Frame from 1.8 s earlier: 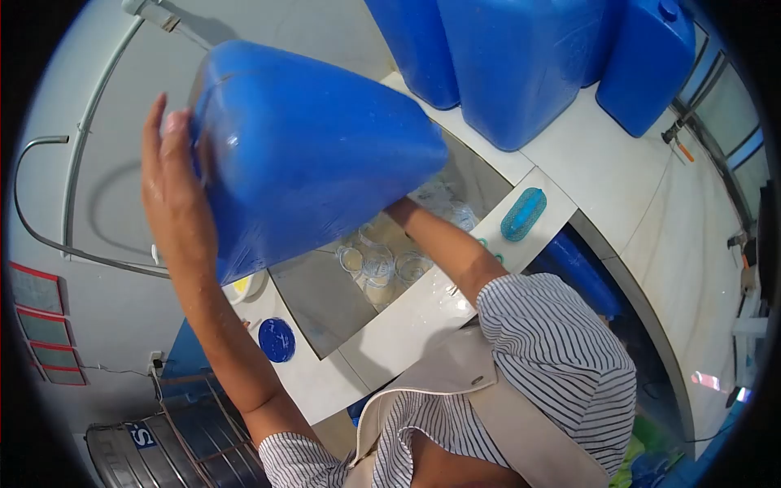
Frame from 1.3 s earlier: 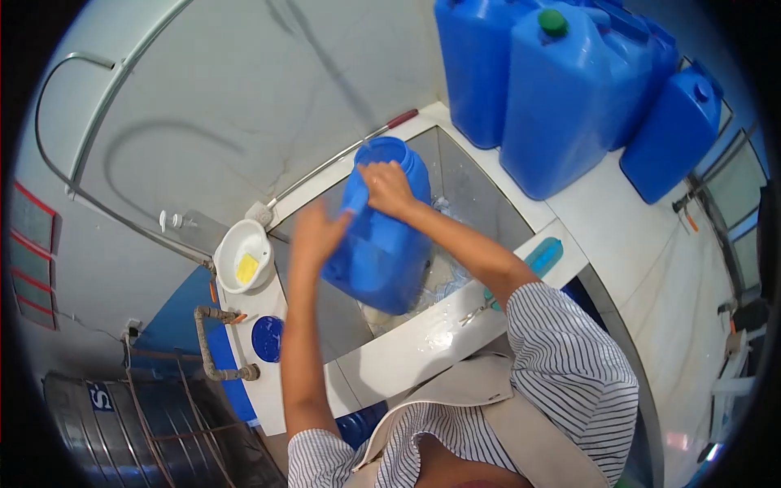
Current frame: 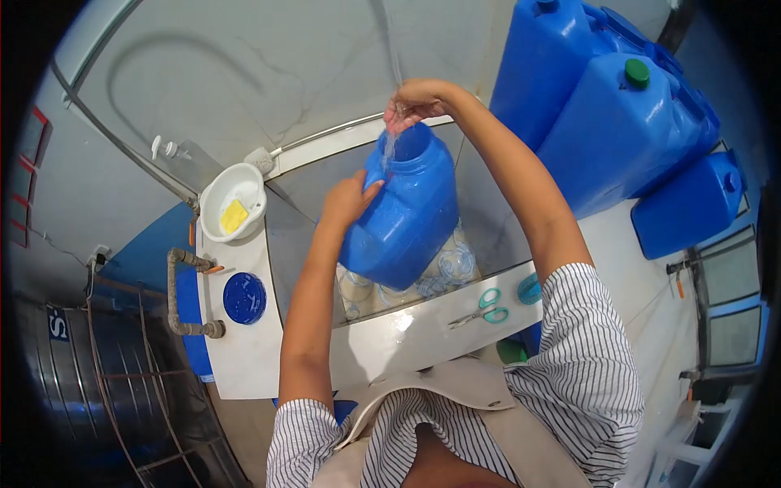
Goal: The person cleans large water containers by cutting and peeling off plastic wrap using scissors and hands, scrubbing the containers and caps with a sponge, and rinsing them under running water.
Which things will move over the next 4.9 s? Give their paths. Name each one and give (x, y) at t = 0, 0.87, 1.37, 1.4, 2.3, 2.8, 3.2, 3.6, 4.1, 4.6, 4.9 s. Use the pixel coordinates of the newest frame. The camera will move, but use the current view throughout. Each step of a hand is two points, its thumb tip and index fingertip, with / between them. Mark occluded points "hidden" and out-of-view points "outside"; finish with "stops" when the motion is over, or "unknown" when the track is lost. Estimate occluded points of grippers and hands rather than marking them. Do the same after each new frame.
blue jerrycan with dark blue lid: (403, 210) (405, 206) (374, 210) (366, 203) (311, 214) (296, 205) (311, 212) (323, 208) (303, 213) (282, 206) (314, 198)
left hand: (378, 186)/(365, 181) (388, 164)/(381, 186) (297, 263)/(310, 266) (293, 264)/(307, 267) (215, 302)/(238, 287) (199, 302)/(220, 288) (204, 306)/(225, 293) (213, 298)/(230, 286) (199, 305)/(214, 296) (183, 313)/(199, 298) (196, 293)/(206, 276)
right hand: (395, 111)/(388, 122) (392, 164)/(380, 141) (371, 159)/(357, 129) (366, 143)/(352, 112) (353, 77)/(379, 72) (346, 69)/(374, 68) (356, 83)/(380, 80) (365, 86)/(382, 82) (348, 85)/(374, 82) (341, 77)/(366, 73) (372, 97)/(386, 94)

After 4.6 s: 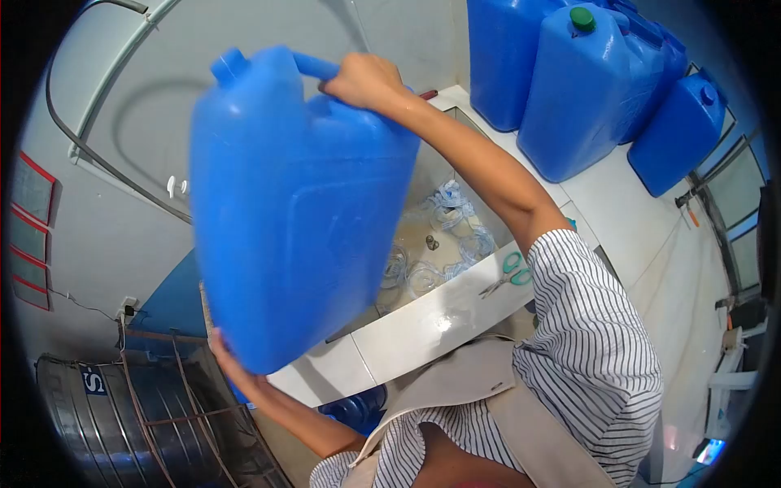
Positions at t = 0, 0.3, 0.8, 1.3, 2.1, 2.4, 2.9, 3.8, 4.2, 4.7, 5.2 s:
blue jerrycan with dark blue lid: (299, 207) (326, 200) (354, 156) (393, 145) (405, 145) (409, 145) (412, 142) (365, 142) (374, 129) (413, 217) (385, 237)
teal scrub brush: (571, 224) (571, 224) (571, 224) (571, 224) (571, 224) (571, 224) (571, 224) (571, 224) (571, 224) (571, 224) (549, 244)
orange valve lever: (245, 291) (245, 291) (245, 291) (245, 291) (222, 285) (222, 283) (223, 283) (246, 292) stops
left hand: (220, 326)/(233, 312) (231, 306)/(238, 292) (162, 177)/(173, 156) (221, 284)/(224, 285) (226, 286)/(210, 286) (226, 284)/(210, 286) (226, 284)/(210, 285) (241, 242)/(249, 220) (258, 245)/(272, 218) (399, 199)/(384, 174) (346, 265)/(334, 253)
right hand: (328, 88)/(348, 81) (359, 102)/(371, 98) (413, 174)/(402, 165) (423, 189)/(407, 182) unknown

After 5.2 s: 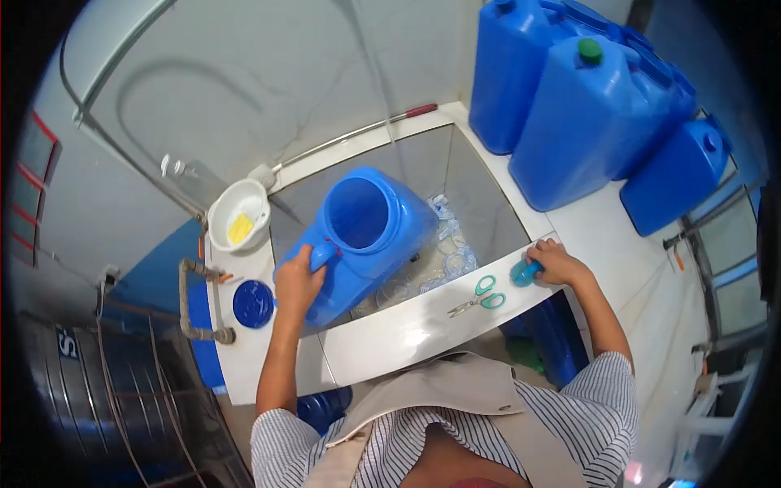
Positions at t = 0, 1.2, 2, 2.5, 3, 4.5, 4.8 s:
blue jerrycan with dark blue lid: (364, 244) (331, 253) (326, 255) (326, 252) (332, 248) (325, 250) (348, 235)
teal scrub brush: (527, 271) hidden hidden hidden hidden (418, 169) (534, 235)
left hand: (322, 267)/(313, 253) (286, 330)/(277, 315) (288, 333)/(277, 317) (286, 338)/(277, 321) (304, 330)/(294, 320) (280, 334)/(270, 327) (308, 284)/(300, 276)
right hand: (539, 271)/(529, 253) (399, 180)/(393, 189) (416, 204)/(418, 206) (403, 196)/(396, 202) (408, 167)/(401, 173) (415, 174)/(424, 156) (526, 246)/(540, 229)

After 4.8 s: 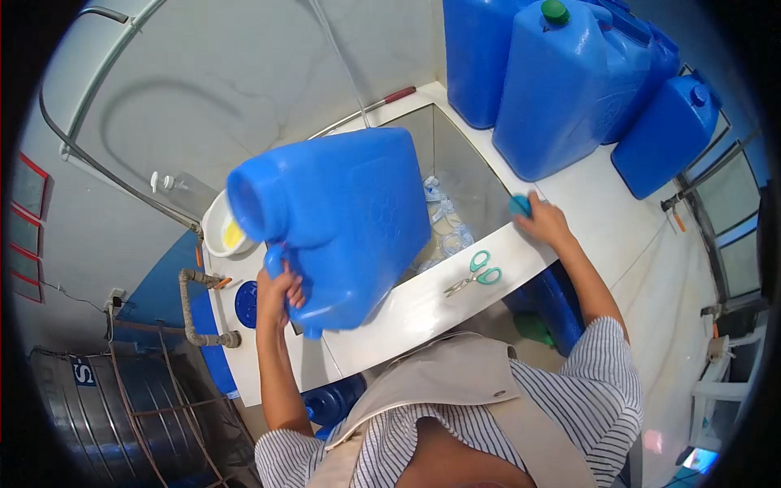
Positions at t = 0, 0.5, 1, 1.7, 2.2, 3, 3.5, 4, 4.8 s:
blue jerrycan with dark blue lid: (336, 226) (393, 210) (398, 187) (428, 224) (435, 225) stops
large dark blue lid: (248, 304) (248, 304) (248, 304) (247, 299) (221, 306) (379, 155) (377, 145) (361, 114) (360, 132)
teal scrub brush: (522, 206) hidden hidden hidden (544, 223) stops
left hand: (297, 276)/(289, 270) (367, 193)/(370, 178) (384, 141)/(371, 130) (276, 293)/(241, 276) (224, 292)/(201, 293) (360, 141)/(365, 143) (365, 120)/(369, 128) (366, 149)/(367, 138) (261, 296)/(256, 293)
right hand: (515, 218)/(529, 199) (370, 106)/(369, 113) (352, 111)/(348, 117) (418, 203)/(431, 206) (366, 122)/(369, 130) (353, 112)/(352, 118) (353, 103)/(350, 110) (383, 137)/(368, 136) (381, 154)/(363, 151)

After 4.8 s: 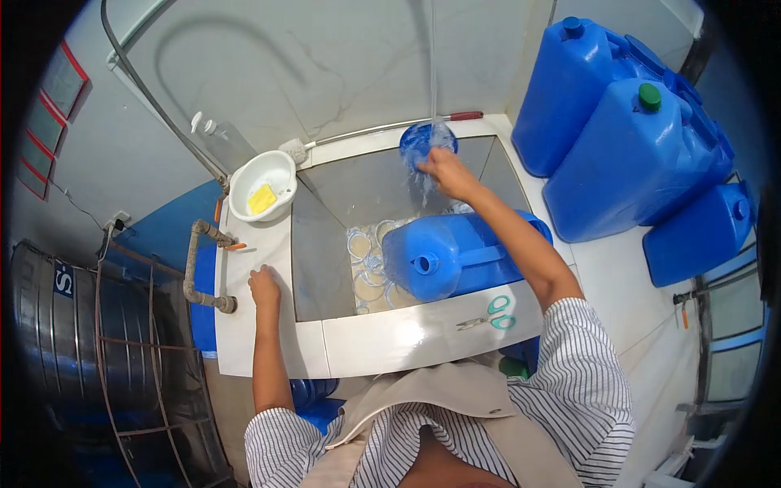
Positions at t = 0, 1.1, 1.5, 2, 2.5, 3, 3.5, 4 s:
blue jerrycan with dark blue lid: (461, 254) (461, 254) (461, 254) (461, 254) (461, 254) (461, 254) (460, 253) (387, 257)
large dark blue lid: (428, 145) (468, 164) (450, 147) (447, 141) (443, 151) (451, 142) (446, 133) (435, 159)
small blue screw cap: hidden (440, 138) (411, 237) (425, 261) (431, 263) (429, 264) (424, 264) (308, 267)
left hand: (272, 272)/(267, 267) (440, 137)/(442, 137) (419, 237)/(415, 228) (434, 267)/(417, 260) (436, 281)/(430, 259) (440, 267)/(425, 254) (476, 261)/(485, 238) (367, 259)/(361, 256)
right hand: (439, 172)/(422, 163) (457, 169)/(449, 156) (439, 175)/(422, 165) (442, 166)/(424, 154) (442, 172)/(425, 162) (447, 173)/(432, 166) (441, 166)/(426, 157) (421, 139)/(420, 138)

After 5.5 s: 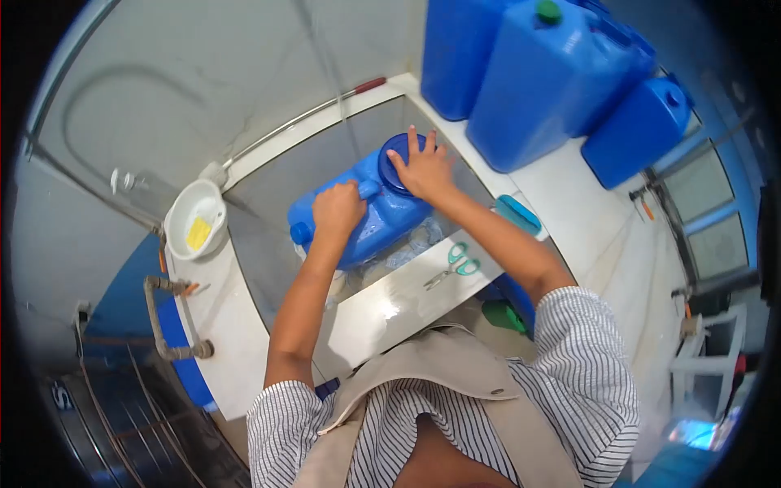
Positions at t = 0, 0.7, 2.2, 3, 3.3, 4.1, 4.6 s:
blue jerrycan with dark blue lid: (366, 210) (481, 154) (600, 162) stops
large dark blue lid: (406, 163) (600, 102) hidden hidden hidden hidden (691, 113)
small blue screw cap: (300, 233) (308, 51) (650, 110) stops
teal scrub brush: (519, 215) (553, 246) (437, 298) (237, 375) stops
blue jerrycan with light blue lid: (333, 426) (333, 426) (333, 426) (334, 433) (333, 440) outside (379, 205)
left hand: (356, 198)/(350, 193) (522, 92)/(511, 55) (418, 325)/(396, 309) (329, 446)/(327, 445) (324, 452)/(324, 452) unknown
right hand: (391, 159)/(414, 134) (552, 243)/(555, 230) (433, 315)/(418, 299) (235, 405)/(222, 391) (237, 403)/(224, 388) (429, 279)/(410, 273) (477, 269)/(475, 259)

